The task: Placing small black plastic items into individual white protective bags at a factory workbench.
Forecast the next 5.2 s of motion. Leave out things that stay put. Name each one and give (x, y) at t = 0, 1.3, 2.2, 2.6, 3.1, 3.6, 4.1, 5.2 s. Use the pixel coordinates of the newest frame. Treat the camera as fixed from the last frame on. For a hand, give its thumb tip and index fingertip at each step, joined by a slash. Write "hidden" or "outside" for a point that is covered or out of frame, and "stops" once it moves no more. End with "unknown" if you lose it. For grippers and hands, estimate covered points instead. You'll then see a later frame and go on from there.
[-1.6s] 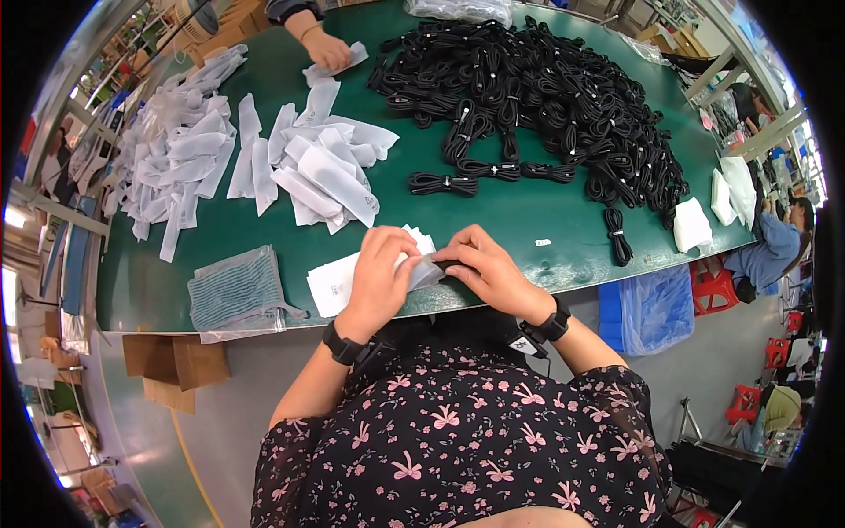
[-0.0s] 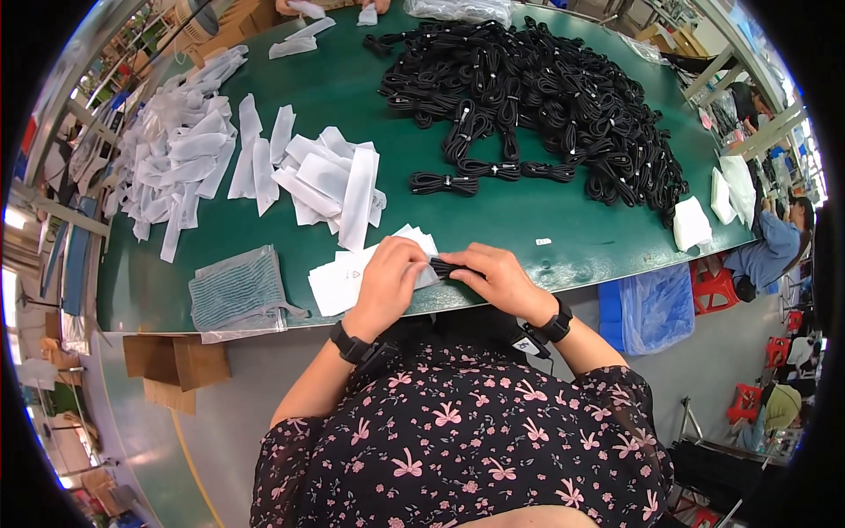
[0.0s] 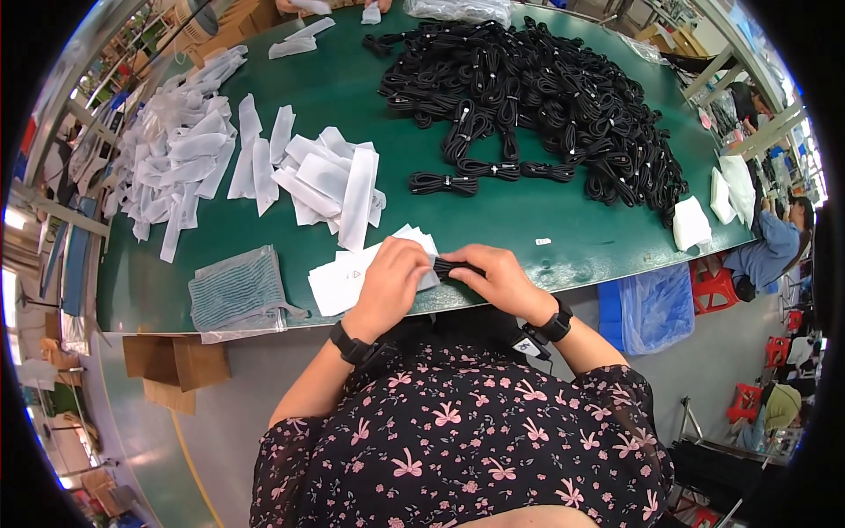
bunch of filled white bags: (325, 180) (337, 185) (272, 78) (259, 63) (259, 63) hidden hidden hidden
heap of filled white bags: (185, 169) (185, 169) (185, 169) (190, 163) (236, 120) (264, 63) (278, 62) (284, 65)
white protective bag: (264, 178) (264, 178) (264, 178) (264, 178) (264, 178) (264, 178) (287, 94) hidden
white protective bag: (243, 172) (243, 172) (243, 172) (243, 172) (243, 172) (243, 172) (270, 93) hidden
bunch of coiled black cables: (442, 86) (442, 86) (442, 86) (442, 86) (442, 86) (442, 86) (442, 86) (433, 109)
left hand: (419, 262)/(417, 257) (326, 141)/(338, 135) (263, 323)/(247, 310) (247, 335)/(227, 322) (240, 354)/(220, 341) (241, 346)/(224, 333) (238, 336)/(225, 325) (242, 317)/(230, 302)
right hand: (453, 267)/(446, 249) (374, 195)/(358, 155) (309, 102)/(293, 98) (186, 254)/(167, 248) (210, 174)/(202, 165) (251, 121)/(237, 110) (290, 135)/(274, 130) (414, 91)/(413, 85)

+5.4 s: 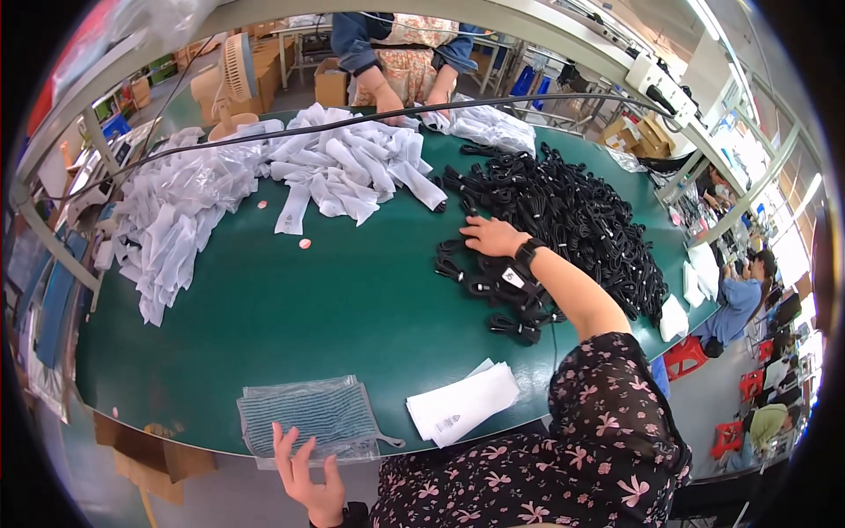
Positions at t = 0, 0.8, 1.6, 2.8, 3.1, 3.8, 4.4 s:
bunch of coiled black cables: (486, 261) (491, 267) (514, 285) stops
coiled black cable: (512, 329) (512, 329) (520, 342) (495, 391) (490, 377) hidden hidden
white protective bag: hidden hidden (475, 389) (454, 391) (513, 386) (395, 236) (426, 237)
coiled black cable: hidden hidden hidden (520, 342) (520, 342) (502, 343) (509, 352)
left hand: (329, 457)/(313, 445) (364, 440)/(357, 424) (458, 412)/(463, 380) (487, 384)/(486, 384) (496, 379)/(497, 379) (360, 211)/(354, 206) (315, 426)/(311, 418)
right hand: (467, 239)/(459, 228) (464, 246)/(464, 229) (542, 347)/(554, 334) (521, 382)/(508, 386) (522, 386)/(520, 372) (514, 353)/(511, 341) (520, 364)/(519, 345)

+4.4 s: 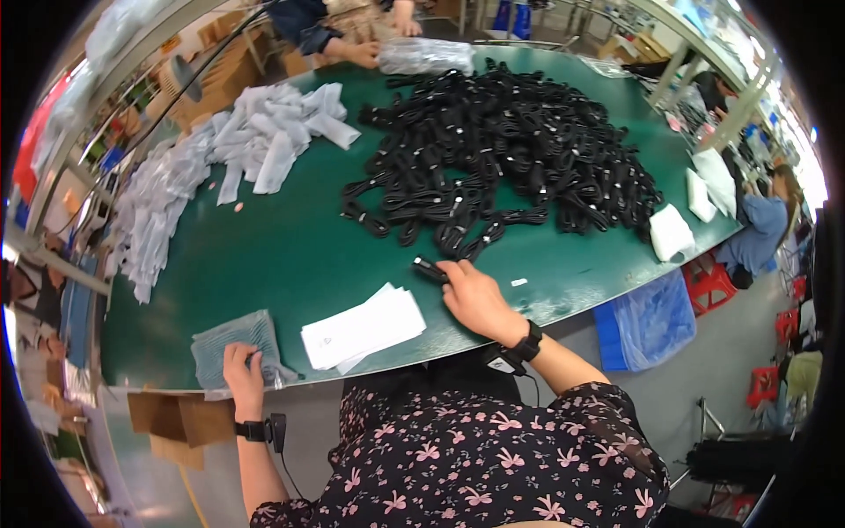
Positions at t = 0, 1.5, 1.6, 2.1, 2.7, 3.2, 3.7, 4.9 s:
coiled black cable: (433, 272) (423, 295) (419, 299) (426, 319) (453, 269) (432, 298) (413, 305) hidden
white protective bag: (363, 327) (370, 323) (369, 323) (344, 309) (370, 322) (368, 321) (394, 308) (308, 186)
left hand: (260, 357)/(253, 348) (395, 310)/(391, 308) (392, 308)/(389, 308) (397, 315)/(396, 313) (387, 308)/(383, 307) (387, 305)/(382, 304) (393, 297)/(386, 293) (401, 312)/(395, 307)
right hand: (450, 286)/(445, 263) (436, 302)/(430, 284) (433, 306)/(427, 290) (429, 314)/(429, 324) (446, 286)/(451, 280) (439, 299)/(439, 289) (424, 307)/(417, 297) (449, 279)/(448, 267)

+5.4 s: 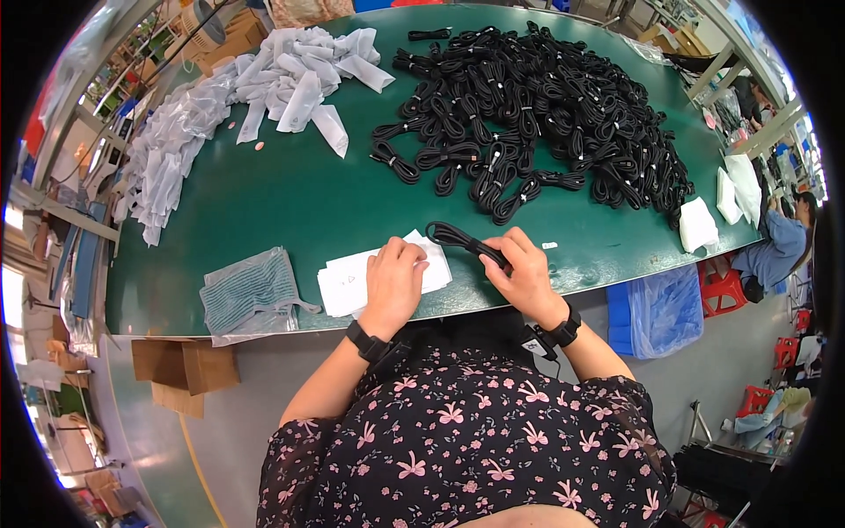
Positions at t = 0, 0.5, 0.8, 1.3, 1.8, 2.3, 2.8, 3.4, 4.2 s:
coiled black cable: (469, 246) (461, 259) (459, 266) (458, 257) hidden hidden hidden hidden hidden
white protective bag: (363, 276) (382, 271) (364, 256) (393, 229) (364, 232) (362, 121) stops
coiled black cable: (395, 162) (395, 162) (395, 162) (395, 162) (395, 162) (397, 160) (456, 195) (449, 267) (422, 229)
white protective bag: hidden hidden hidden hidden hidden (394, 268) (385, 272) (378, 270) (398, 235)
left hand: (420, 263)/(420, 255) (412, 253)/(408, 250) (417, 264)/(412, 261) (418, 261)/(417, 258) (354, 192)/(352, 192) (395, 266)/(392, 259) (414, 268)/(410, 268) (409, 265)/(405, 263) (399, 214)/(397, 216)
right hand: (486, 259)/(488, 245) (485, 275)/(483, 257) (488, 284)/(478, 263) (458, 266)/(462, 247) (394, 207)/(393, 188) (387, 196)/(386, 190) (443, 186)/(444, 189) (460, 279)/(441, 256) (427, 236)/(421, 218)

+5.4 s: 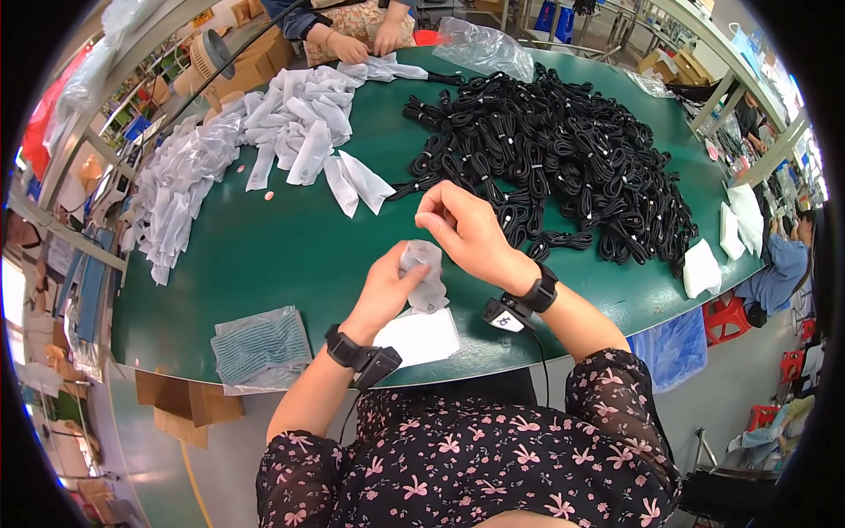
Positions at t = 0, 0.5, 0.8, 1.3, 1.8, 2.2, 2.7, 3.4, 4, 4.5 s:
white protective bag: (424, 275) (357, 198) (357, 198) (357, 198) (357, 198) (357, 198) (357, 198) (357, 198) hidden hidden
coiled black cable: (411, 187) (410, 201) (412, 173) (458, 296) (464, 314) (452, 328) (455, 328) (418, 251) hidden hidden
white protective bag: hidden (408, 339) (408, 339) (393, 342) (387, 347) (392, 345) (375, 337) (413, 289) (393, 223) (402, 229)
coiled black cable: hidden hidden hidden hidden hidden hidden hidden hidden (463, 198) (461, 220)
white protective bag: hidden hidden hidden hidden hidden hidden hidden hidden (401, 346) (384, 345)
left hand: (419, 255)/(425, 250) (399, 229)/(389, 213) (436, 339)/(429, 332) (424, 332)/(420, 330) (428, 332)/(422, 329) (423, 333)/(419, 330) (430, 330)/(429, 328) (403, 233)/(408, 233) (346, 192)/(352, 186) (432, 339)/(428, 334)
right hand: (425, 227)/(430, 216) (420, 204)/(419, 189) (420, 186)/(424, 174) (465, 305)/(456, 288) (468, 326)/(461, 307) (469, 337)/(459, 318) (463, 330)/(453, 318) (445, 265)/(433, 247) (467, 214)/(466, 200) (474, 247)/(470, 224)

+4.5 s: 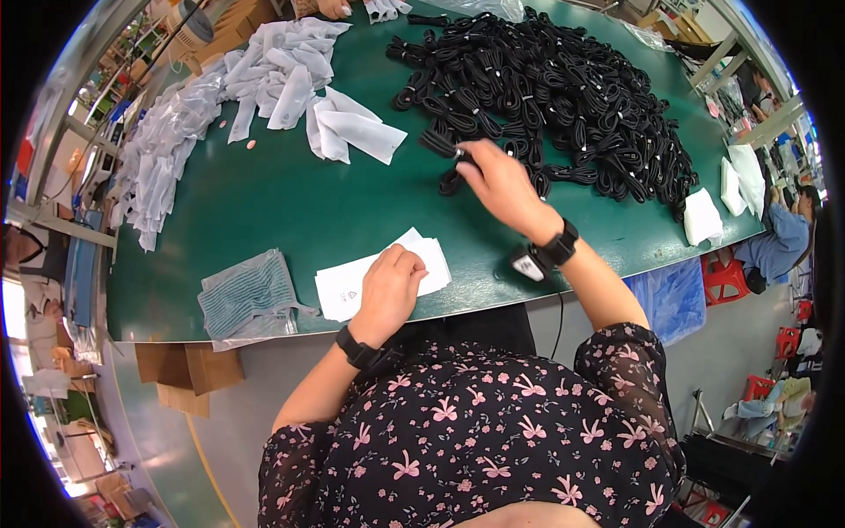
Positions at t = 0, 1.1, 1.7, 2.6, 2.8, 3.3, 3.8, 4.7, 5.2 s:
coiled black cable: (446, 147) (459, 281) hidden hidden hidden hidden hidden hidden hidden
white protective bag: (370, 280) (368, 258) (412, 235) (365, 172) (365, 172) (365, 172) (365, 172) hidden hidden
coiled black cable: hidden hidden hidden (465, 183) (462, 227) (453, 271) (405, 202) hidden hidden
white protective bag: hidden hidden hidden (365, 282) (371, 279) (364, 269) (400, 227) (374, 186) (350, 141)
coiled black cable: hidden (461, 169) (461, 169) (461, 169) (461, 169) (461, 169) (461, 169) (465, 165) (445, 131)
left hand: (421, 273)/(416, 268) (423, 276)/(424, 274) (389, 208)/(390, 206) (422, 267)/(416, 264) (417, 267)/(413, 264) (420, 269)/(419, 267) (381, 193)/(384, 194) (355, 137)/(373, 142) (312, 124)/(312, 123)
right hand: (461, 174)/(456, 150) (466, 282)/(453, 260) (460, 237)/(449, 215) (475, 197)/(472, 187) (468, 238)/(459, 216) (464, 272)/(448, 255) (460, 221)/(448, 194) (466, 190)/(469, 172) (432, 158)/(430, 146)

